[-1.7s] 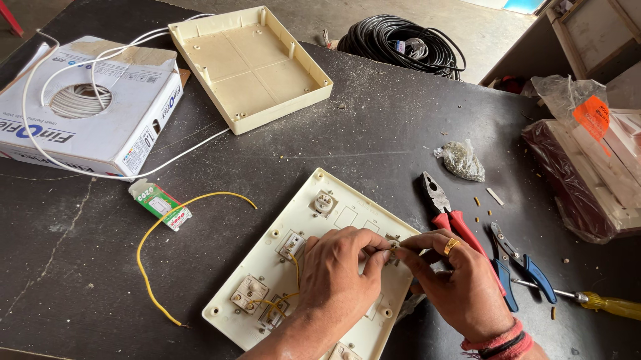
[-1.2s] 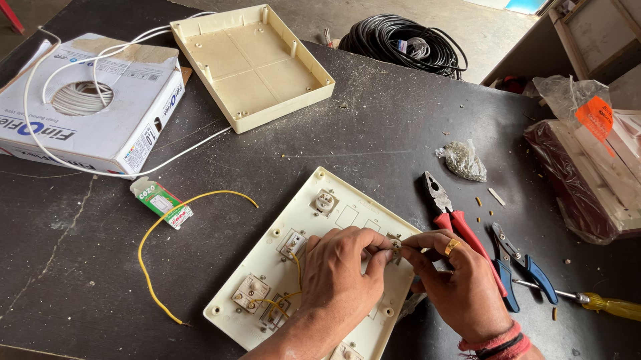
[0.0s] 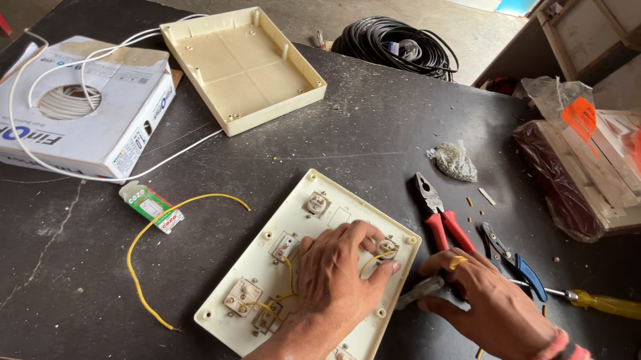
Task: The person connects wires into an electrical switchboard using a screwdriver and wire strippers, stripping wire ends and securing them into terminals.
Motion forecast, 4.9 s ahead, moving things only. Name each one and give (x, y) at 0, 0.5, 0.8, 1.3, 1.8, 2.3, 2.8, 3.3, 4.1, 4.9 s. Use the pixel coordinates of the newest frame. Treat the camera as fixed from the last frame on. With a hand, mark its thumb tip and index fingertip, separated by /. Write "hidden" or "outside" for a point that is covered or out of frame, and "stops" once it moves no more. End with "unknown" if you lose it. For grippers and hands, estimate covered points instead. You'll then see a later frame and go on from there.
clear-handled tester screwdriver: (423, 290) (487, 227) (448, 221) (439, 226) (435, 224) (433, 220) (427, 225) (425, 222) hidden (443, 274)
short yellow jumper wire: (369, 262) (368, 260) (365, 259) (368, 259) (369, 259) hidden hidden hidden hidden (391, 263)
left hand: (389, 267)/(378, 242) (390, 257)/(386, 238) (390, 256)/(383, 239) (391, 257)/(387, 240) (389, 258)/(386, 242) (389, 259)/(387, 251) (391, 259)/(387, 250) (391, 258)/(387, 251) (384, 261)/(375, 252) (384, 270)/(378, 264)
right hand: (420, 303)/(423, 269) (509, 231)/(499, 215) (451, 230)/(463, 182) (441, 237)/(463, 170) (434, 235)/(444, 168) (423, 237)/(429, 171) (424, 242)/(426, 174) (434, 237)/(429, 190) (433, 240)/(416, 228) (401, 272)/(401, 259)

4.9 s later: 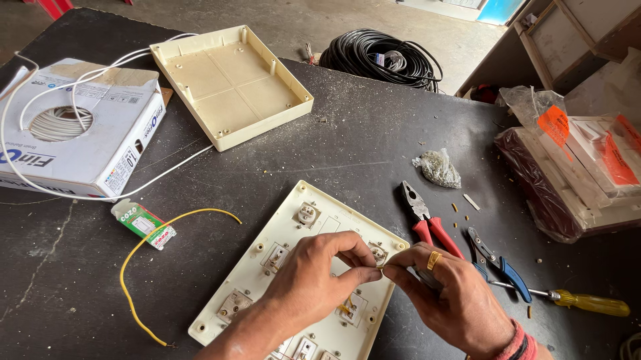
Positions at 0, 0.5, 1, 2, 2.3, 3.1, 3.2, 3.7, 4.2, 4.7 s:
clear-handled tester screwdriver: (429, 279) (432, 282) (429, 279) (441, 324) (445, 341) (429, 273) (428, 273) (428, 273) hidden hidden
left hand: (373, 276)/(367, 271) (370, 272)/(371, 263) (364, 265)/(366, 263) (374, 271)/(377, 265) (375, 271)/(376, 266) (368, 263)/(366, 261) (368, 263)/(365, 261) (369, 264)/(370, 261) (366, 264)/(369, 258) (370, 265)/(365, 257)
right hand: (390, 278)/(390, 265) (393, 273)/(396, 261) (391, 273)/(387, 248) (397, 277)/(395, 254) (401, 265)/(394, 284) (391, 266)/(396, 251) (391, 266)/(396, 252) (390, 264)/(395, 250) (392, 262)/(391, 245) (389, 259)/(394, 252)

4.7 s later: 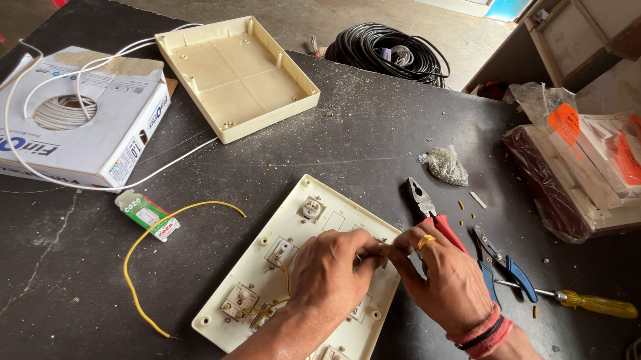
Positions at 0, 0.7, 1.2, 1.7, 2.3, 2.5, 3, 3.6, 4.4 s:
clear-handled tester screwdriver: hidden (465, 232) (428, 225) (426, 227) (432, 226) (435, 225) (431, 225) (432, 222) (447, 225)
left hand: (375, 259)/(370, 251) (375, 259)/(374, 239) (378, 258)/(373, 249) stops
right hand: (394, 254)/(399, 247) (460, 250)/(481, 197) (426, 239)/(445, 185) (419, 241)/(428, 189) (411, 237)/(420, 186) (415, 229)/(421, 182) (413, 236)/(419, 185) stops

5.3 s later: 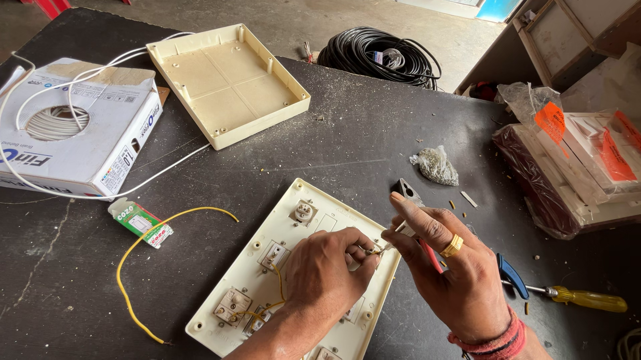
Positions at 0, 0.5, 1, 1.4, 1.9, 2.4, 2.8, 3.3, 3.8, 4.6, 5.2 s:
cream switchboard panel with sockets: (301, 285) (301, 285) (307, 279) (315, 272) (324, 280) stops
clear-handled tester screwdriver: (400, 231) (464, 254) (420, 325) stops
long yellow wire: (134, 244) (134, 244) (134, 244) (134, 244) (130, 267) (130, 253) (242, 250) (269, 254) (259, 228) (280, 271) (257, 244)
blue-handled wire stripper: (510, 276) (510, 276) (510, 276) (510, 276) (510, 276) (510, 276) (510, 276) (510, 276) (510, 276) (510, 276) (494, 265)
left hand: (375, 263)/(366, 251) (355, 236)/(346, 218) (276, 233)/(264, 216) (247, 242)/(240, 205) (195, 260)/(180, 254) (147, 259)/(138, 256) (255, 248)/(264, 235) (274, 258)/(277, 256) (241, 226)/(267, 228) (315, 283)/(307, 236) (303, 237)/(301, 240)
right hand: (396, 244)/(397, 194) (444, 234)/(440, 205) (397, 272)/(399, 246) (393, 258)/(392, 235) (394, 269)/(395, 241) (412, 259)/(420, 251) (365, 285)/(364, 243) (397, 252)/(380, 240) (380, 257)/(377, 260) (350, 274)/(347, 271) (483, 269)/(505, 250)

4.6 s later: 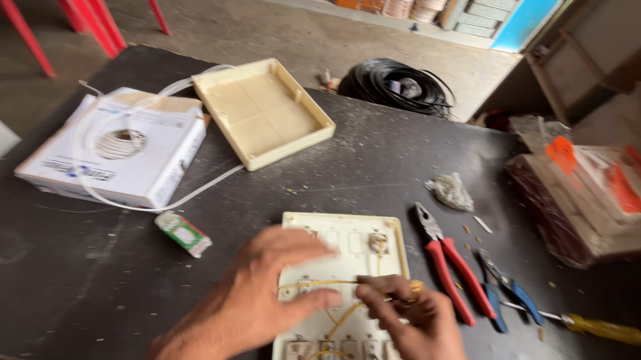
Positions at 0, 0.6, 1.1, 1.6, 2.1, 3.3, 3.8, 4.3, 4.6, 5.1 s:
cream switchboard panel with sockets: (343, 291) (343, 291) (343, 291) (343, 291) (343, 291) (343, 291) (343, 291) (353, 287) (374, 270) (374, 270)
clear-handled tester screwdriver: (433, 338) (433, 338) (433, 338) (433, 338) (433, 338) (433, 338) (433, 338) (433, 338) (428, 273) (412, 304)
long yellow wire: (306, 284) (286, 256) (291, 242) (294, 232) (315, 249) (320, 258) (275, 262) (272, 270) (288, 256) (314, 280)
blue-handled wire stripper: (504, 288) (505, 293) (507, 280) (413, 262) (361, 276) (376, 273) (507, 258) (496, 277) stops
left hand: (338, 296)/(332, 254) (326, 255)/(324, 258) (327, 243)/(324, 245) (329, 237)/(328, 239) (347, 249)/(344, 247) (354, 257)/(351, 251) (303, 271)/(298, 267) (296, 274)/(287, 275) (322, 251)/(317, 251) (356, 275)/(349, 298)
right hand: (367, 293)/(364, 290) (496, 297)/(518, 280) (494, 295)/(524, 273) (442, 268)/(414, 264) (357, 303)/(369, 266) (370, 272)/(363, 284) (495, 259)/(509, 272) (407, 287)/(416, 262) (411, 264)/(418, 241) (380, 285)/(384, 273)

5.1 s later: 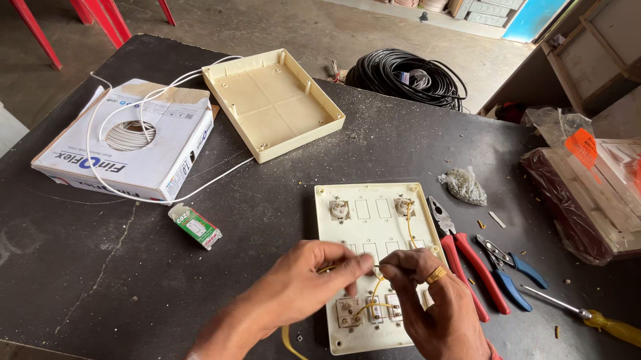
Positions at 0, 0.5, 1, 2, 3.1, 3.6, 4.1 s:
clear-handled tester screwdriver: (428, 295) (421, 302) (416, 309) (412, 287) (377, 264) (376, 259) hidden
long yellow wire: (322, 270) (276, 211) (244, 258) (328, 253) (328, 252) (317, 253) (306, 252)
left hand: (366, 266)/(358, 288) (360, 283)/(364, 276) (356, 285)/(354, 276) (328, 258)/(328, 254) (329, 260)/(330, 252) (329, 258)/(329, 252) (338, 252)/(338, 247)
right hand: (389, 276)/(393, 264) (401, 271)/(385, 278) (375, 288)/(373, 282) (378, 278)/(377, 264) (351, 260)/(351, 247) (354, 256)/(350, 244) (367, 269)/(369, 239)

